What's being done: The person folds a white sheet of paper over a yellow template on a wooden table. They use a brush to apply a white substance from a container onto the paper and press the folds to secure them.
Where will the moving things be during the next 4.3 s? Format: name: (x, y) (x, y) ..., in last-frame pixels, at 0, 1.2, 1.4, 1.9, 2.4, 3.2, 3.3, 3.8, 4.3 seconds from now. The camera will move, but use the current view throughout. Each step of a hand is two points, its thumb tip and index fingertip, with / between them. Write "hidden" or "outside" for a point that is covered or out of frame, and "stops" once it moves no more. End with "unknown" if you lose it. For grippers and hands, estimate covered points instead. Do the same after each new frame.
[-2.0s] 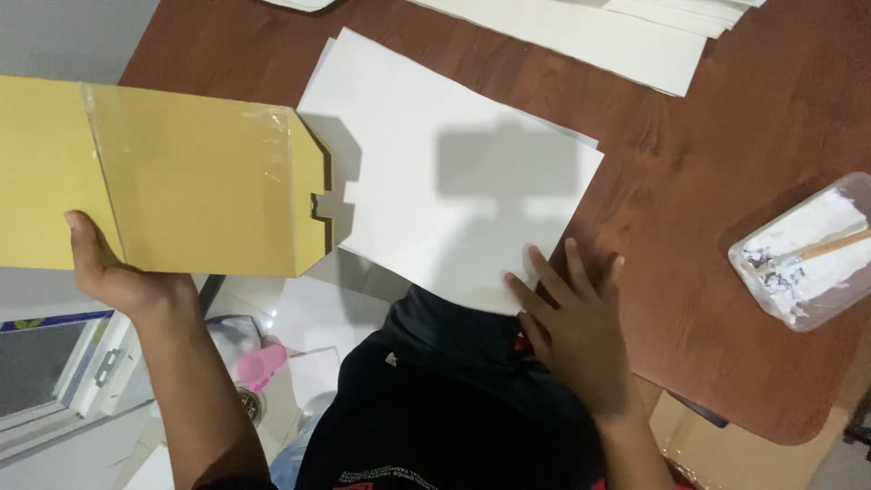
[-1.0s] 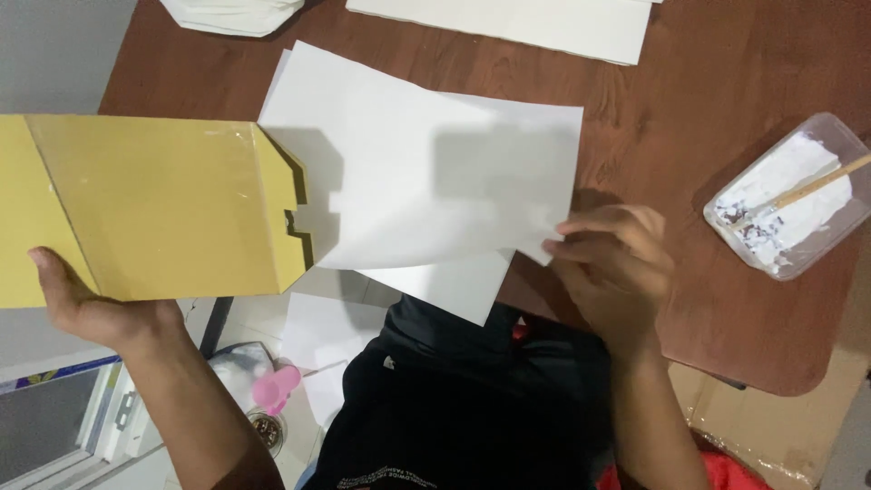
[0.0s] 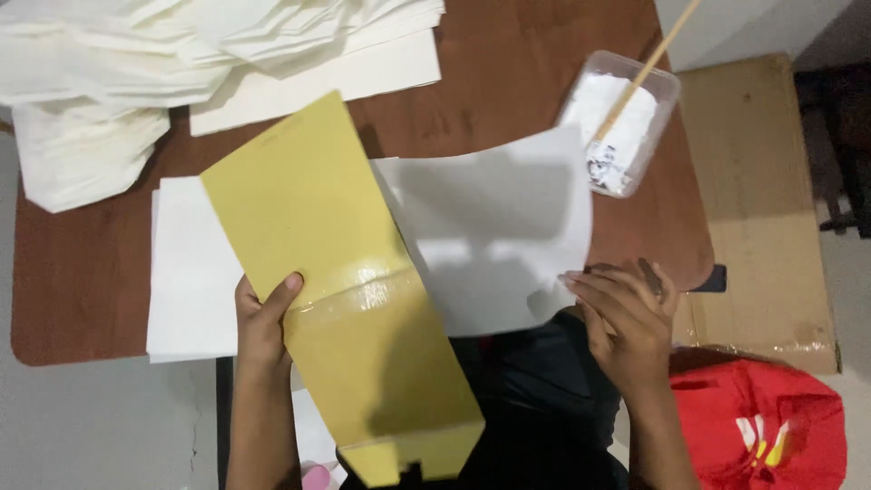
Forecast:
yellow cardboard template: (347, 293) (404, 220) (441, 180) (471, 158) (464, 164) (411, 161) (413, 160) (420, 169) (412, 159)
white sheet of paper: (456, 238) (421, 237) stops
stack of white paper sheets: (265, 265) (275, 254) (268, 261) (208, 266) (203, 258) stops
left hand: (300, 267)/(290, 253) (224, 250)/(199, 219) (208, 271)/(175, 254) (204, 284)/(180, 254) (296, 304)/(288, 265) (304, 300)/(291, 263) (305, 300)/(291, 261) (306, 302)/(295, 264) (306, 304)/(296, 267)
right hand: (574, 289)/(566, 288) (491, 230)/(480, 239) (525, 212)/(510, 221) (531, 205)/(521, 199) (520, 197)/(512, 206) (457, 240)/(462, 204) (457, 288)/(449, 226) (493, 267)/(465, 259) (480, 261)/(456, 250)

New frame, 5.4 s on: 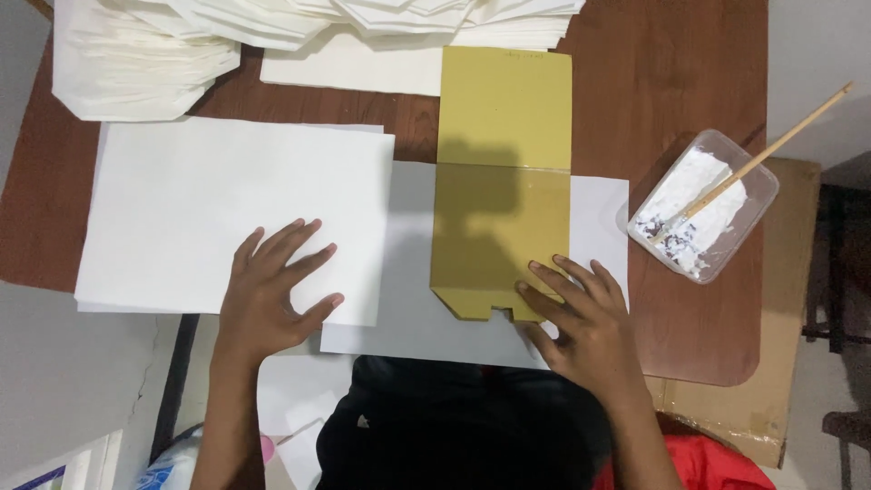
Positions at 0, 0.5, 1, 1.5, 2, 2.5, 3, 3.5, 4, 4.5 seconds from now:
yellow cardboard template: (504, 182) (514, 181) (505, 193) (501, 190) (518, 193) (539, 177) (537, 179) (524, 183) (509, 172) (498, 163)
left hand: (339, 297)/(334, 253) (340, 292)/(331, 254) (440, 282)/(453, 252) (445, 287)/(454, 255) (447, 289)/(456, 255) (442, 285)/(456, 252) (439, 286)/(453, 253) (443, 288)/(458, 255) (449, 249)/(459, 228) (448, 226)/(464, 174)
right hand: (524, 319)/(519, 293) (536, 311)/(529, 283) (525, 303)/(522, 285) (521, 302)/(516, 276) (525, 309)/(520, 280) (524, 315)/(531, 271) (526, 302)/(529, 269) (518, 304)/(524, 267) (519, 294)/(515, 270) (810, 145)/(801, 158)

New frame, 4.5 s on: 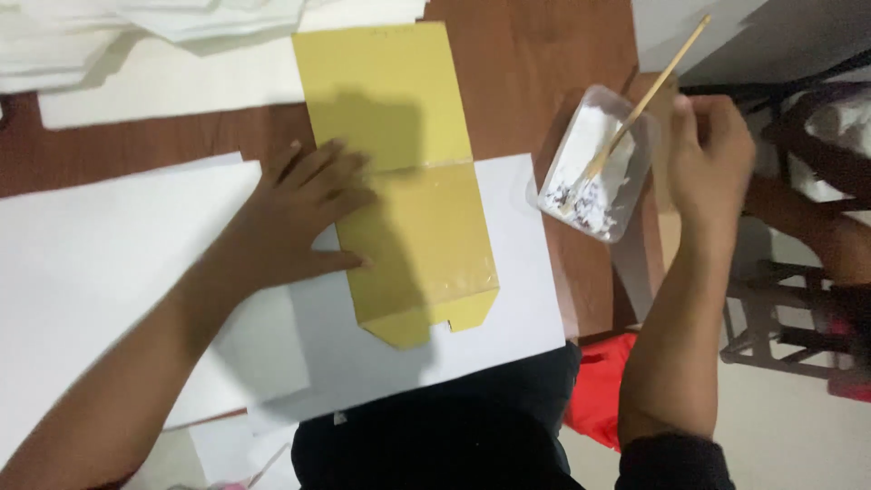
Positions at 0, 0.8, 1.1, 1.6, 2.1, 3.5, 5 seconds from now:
yellow cardboard template: (401, 184) (409, 191) (409, 197) (401, 219) (408, 202) stops
white sheet of paper: (395, 286) (395, 286) (395, 286) (395, 286) (402, 284) (432, 286) (438, 289)
wooden glue brush: (637, 109) (693, 109) (700, 98) (668, 130) stops
left hand: (366, 262)/(367, 200) (367, 264)/(376, 210) (358, 242)/(370, 195) (301, 280)/(281, 256) (285, 415)/(291, 472) (399, 347)/(407, 277) (395, 340)/(400, 261)
right hand: (686, 104)/(679, 115) (735, 66)/(709, 95) (710, 68)/(700, 107) (741, 146)/(745, 135) (475, 334)/(472, 296) (495, 343)/(482, 333) (517, 337)/(497, 337)

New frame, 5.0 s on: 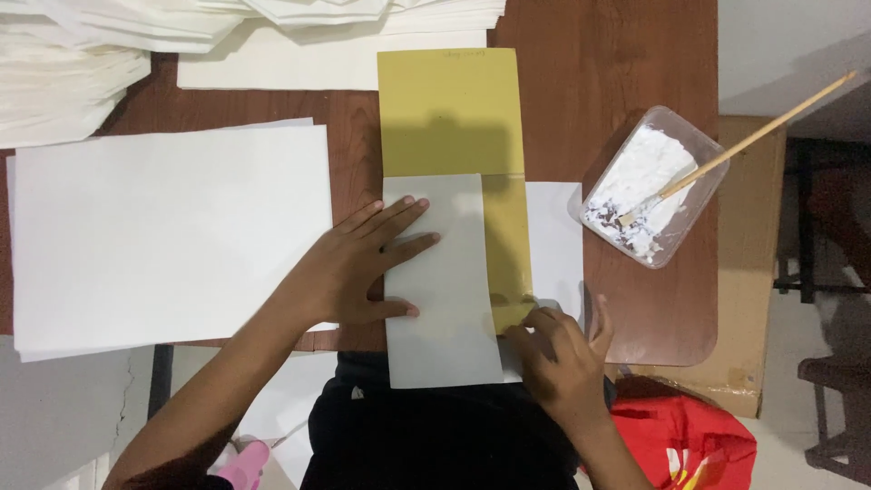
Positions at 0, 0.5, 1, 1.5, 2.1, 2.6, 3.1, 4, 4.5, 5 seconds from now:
left hand: (415, 310)/(434, 237) (415, 312)/(435, 240) (416, 310)/(433, 237) (415, 310)/(434, 238) (421, 327)/(441, 242) (430, 331)/(448, 240) (429, 334)/(449, 245) (439, 318)/(457, 237) (454, 266)/(487, 205) (451, 266)/(482, 196)
right hand: (535, 336)/(513, 329) (545, 321)/(549, 282) (517, 328)/(508, 307) (514, 327)/(501, 325) (512, 336)/(503, 322) (525, 344)/(501, 324) (527, 326)/(512, 290) (459, 326)/(459, 275) (475, 318)/(472, 282) (723, 120)/(728, 134)

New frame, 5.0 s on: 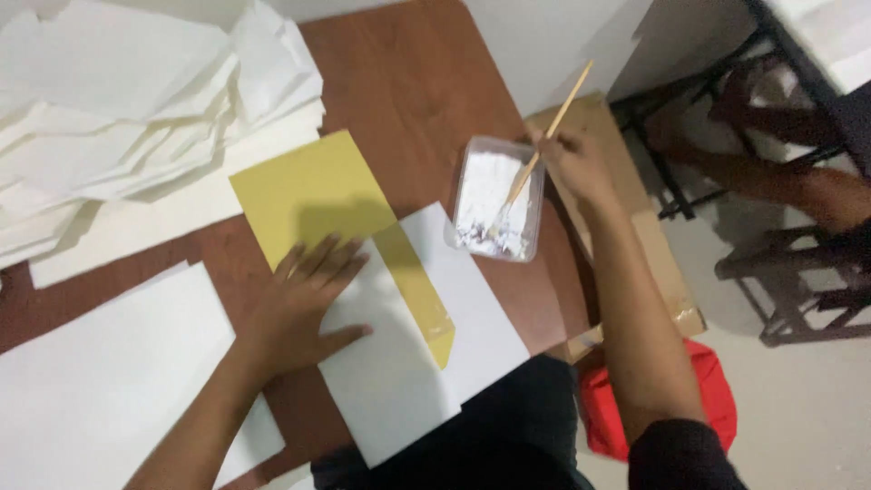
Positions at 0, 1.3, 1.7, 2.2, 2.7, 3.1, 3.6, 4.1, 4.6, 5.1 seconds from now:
wooden glue brush: (547, 139) (467, 279) (489, 234) (455, 240) (595, 178) (613, 186) (434, 186) (465, 251) (471, 277) (529, 308)
left hand: (369, 329)/(368, 258) (375, 324)/(353, 250) (377, 323)/(351, 246) (376, 322)/(350, 243) (376, 318)/(352, 240) (375, 316)/(355, 244) (382, 339)/(357, 244) (382, 340)/(358, 245) (381, 338)/(356, 243) (378, 346)/(350, 249)
right hand: (518, 129)/(534, 134) (441, 275)/(427, 264) (449, 247)/(444, 260) (404, 245)/(421, 250) (559, 182)/(552, 191) (566, 188)/(557, 198) (409, 213)/(415, 230) (401, 257)/(423, 272) (435, 290)/(437, 291) (515, 307)/(492, 307)

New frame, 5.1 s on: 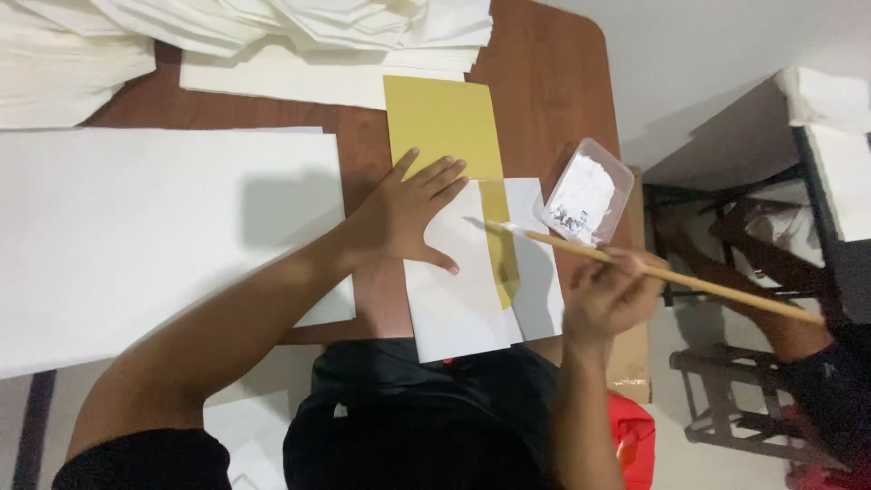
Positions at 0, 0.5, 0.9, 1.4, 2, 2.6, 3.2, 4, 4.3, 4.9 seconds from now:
wooden glue brush: (646, 269) (709, 247) (701, 222) (597, 322) (610, 213) (579, 245) (603, 274) (607, 299) (687, 238) (683, 229)
left hand: (456, 273)/(465, 182) (439, 277)/(457, 186) (447, 277)/(459, 180) (455, 301)/(459, 189) (456, 299)/(463, 187) (455, 301)/(456, 179) (456, 300)/(456, 179) (453, 298)/(457, 179) (457, 297)/(459, 183) (453, 305)/(455, 191)
right hand: (638, 264)/(608, 261) (675, 230)/(659, 235) (676, 206)/(683, 211) (553, 291)/(541, 292) (562, 227)/(551, 237) (539, 229)/(531, 223) (547, 255)/(541, 262) (554, 277)/(548, 286) (695, 231)/(682, 238) (703, 226)/(676, 236)

